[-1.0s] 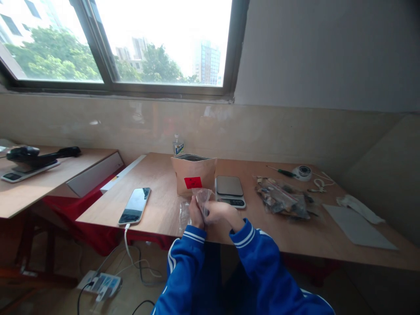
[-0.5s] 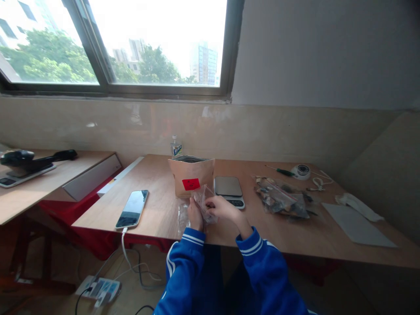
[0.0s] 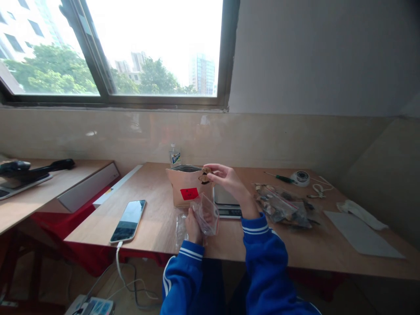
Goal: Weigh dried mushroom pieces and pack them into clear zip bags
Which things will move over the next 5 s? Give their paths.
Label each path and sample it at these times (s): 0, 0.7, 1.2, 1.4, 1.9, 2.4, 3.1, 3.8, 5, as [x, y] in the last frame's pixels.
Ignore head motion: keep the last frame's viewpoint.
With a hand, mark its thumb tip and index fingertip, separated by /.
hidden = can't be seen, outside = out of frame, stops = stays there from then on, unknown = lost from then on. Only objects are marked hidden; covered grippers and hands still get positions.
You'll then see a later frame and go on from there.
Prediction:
clear zip bag: [206, 215] [204, 216] [203, 218] [203, 219] [197, 214] [202, 216] [203, 215] [212, 216] [230, 231]
left hand: [191, 208]/[203, 209] [192, 207]/[205, 210] [192, 207]/[204, 209] [192, 208]/[204, 209] [189, 207]/[200, 201] [193, 205]/[200, 202] [194, 205]/[203, 202] [197, 203]/[201, 201] [214, 213]/[217, 213]
right hand: [208, 176]/[204, 167] [193, 173]/[186, 171] [185, 174]/[183, 175] [192, 176]/[186, 172] unknown

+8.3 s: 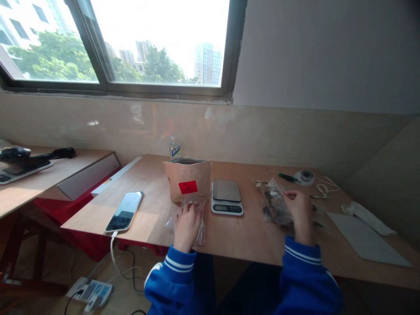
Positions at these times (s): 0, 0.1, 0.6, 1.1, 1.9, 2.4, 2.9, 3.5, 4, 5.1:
clear zip bag with a few mushroom pieces: [281, 207] [279, 204] [227, 220] [232, 228] [217, 216] [196, 209] [192, 210] [194, 212] [194, 211] [193, 215]
dried mushroom piece: hidden hidden hidden hidden hidden hidden hidden hidden [194, 203] [188, 157]
left hand: [198, 210]/[200, 206] [216, 206]/[219, 213] [226, 215]/[224, 224] [218, 215]/[218, 227] [203, 202]/[216, 200] [188, 203]/[200, 197] [187, 203]/[196, 197] [191, 203]/[197, 197] [185, 202]/[192, 196] [187, 203]/[188, 196]
right hand: [279, 189]/[283, 195] [273, 190]/[276, 195] [226, 218]/[224, 219] [242, 217]/[246, 225] [233, 210]/[234, 208] [202, 205]/[196, 203] unknown

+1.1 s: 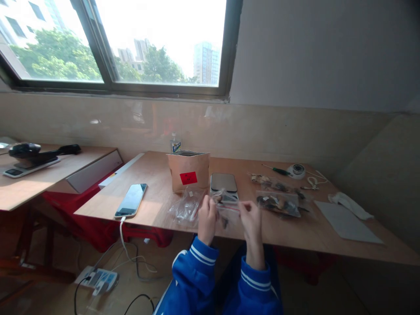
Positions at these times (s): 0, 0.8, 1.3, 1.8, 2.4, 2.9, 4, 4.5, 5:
clear zip bag with a few mushroom pieces: [226, 210] [214, 200] [195, 197] [192, 199] [194, 199] [193, 198] [193, 202] hidden hidden
dried mushroom piece: hidden hidden hidden hidden hidden [194, 190] [188, 148] hidden hidden
left hand: [214, 198]/[214, 208] [201, 188]/[213, 188] [188, 192]/[199, 186] [187, 192]/[195, 187] [191, 191]/[196, 187] [185, 191]/[192, 186] [187, 191]/[188, 187] unknown
right hand: [235, 200]/[239, 208] [227, 193]/[228, 192] [201, 192]/[195, 191] unknown

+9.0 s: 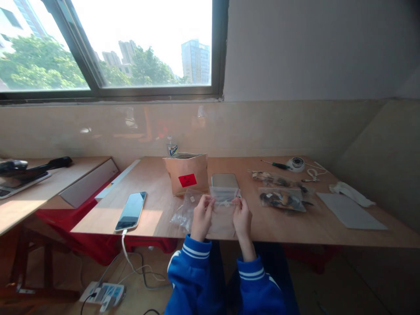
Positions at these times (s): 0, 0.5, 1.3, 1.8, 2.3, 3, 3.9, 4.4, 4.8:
clear zip bag with a few mushroom pieces: [223, 208] [197, 209] [196, 214] [193, 215] stops
clear zip bag full of mushroom pieces: [281, 199] [281, 199] [281, 199] [278, 202] [268, 198] [224, 217] [219, 217] [233, 211] [222, 213]
left hand: [216, 200]/[215, 202] [187, 200]/[185, 199] [200, 212]/[199, 205] [204, 210]/[197, 196] [227, 211]/[226, 200] [230, 212]/[228, 219] [220, 208]/[219, 218] [212, 205]/[219, 214] unknown
right hand: [237, 198]/[233, 202] [265, 203]/[260, 205] [271, 211]/[269, 206] [278, 204]/[274, 202] [272, 200]/[268, 197] [230, 204]/[228, 203] [222, 209]/[222, 213] [249, 199]/[250, 202] [232, 202]/[236, 197]

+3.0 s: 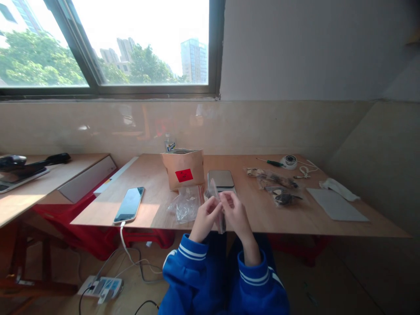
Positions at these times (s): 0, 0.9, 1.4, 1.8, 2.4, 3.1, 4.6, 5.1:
clear zip bag full of mushroom pieces: [217, 207] [212, 208] [226, 202] [215, 205] [208, 203] [201, 201] [190, 194] [191, 193]
dried mushroom piece: hidden hidden hidden hidden hidden hidden [183, 153] [175, 151]
left hand: [222, 203]/[221, 210] [213, 199]/[212, 209] [206, 197]/[212, 206] unknown
right hand: [223, 196]/[221, 195] [215, 200]/[215, 205] [240, 191]/[241, 194] [225, 194]/[229, 190] [214, 202]/[212, 196] [201, 207]/[202, 193] [179, 150]/[174, 154] [171, 152]/[170, 150]

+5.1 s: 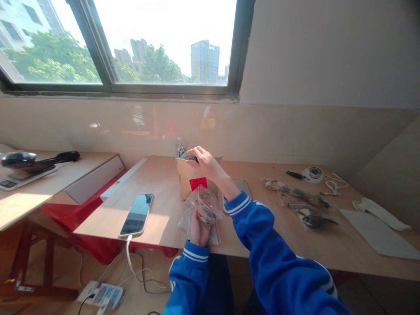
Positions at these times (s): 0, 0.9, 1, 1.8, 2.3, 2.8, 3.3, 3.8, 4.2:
right hand: [188, 160]/[187, 157] [195, 160]/[187, 153] [194, 159]/[186, 151] [188, 156]/[191, 160] [186, 142]/[187, 149] [194, 165]/[189, 172] [206, 194]/[200, 196] [202, 205]/[199, 203] [206, 220]/[203, 217]

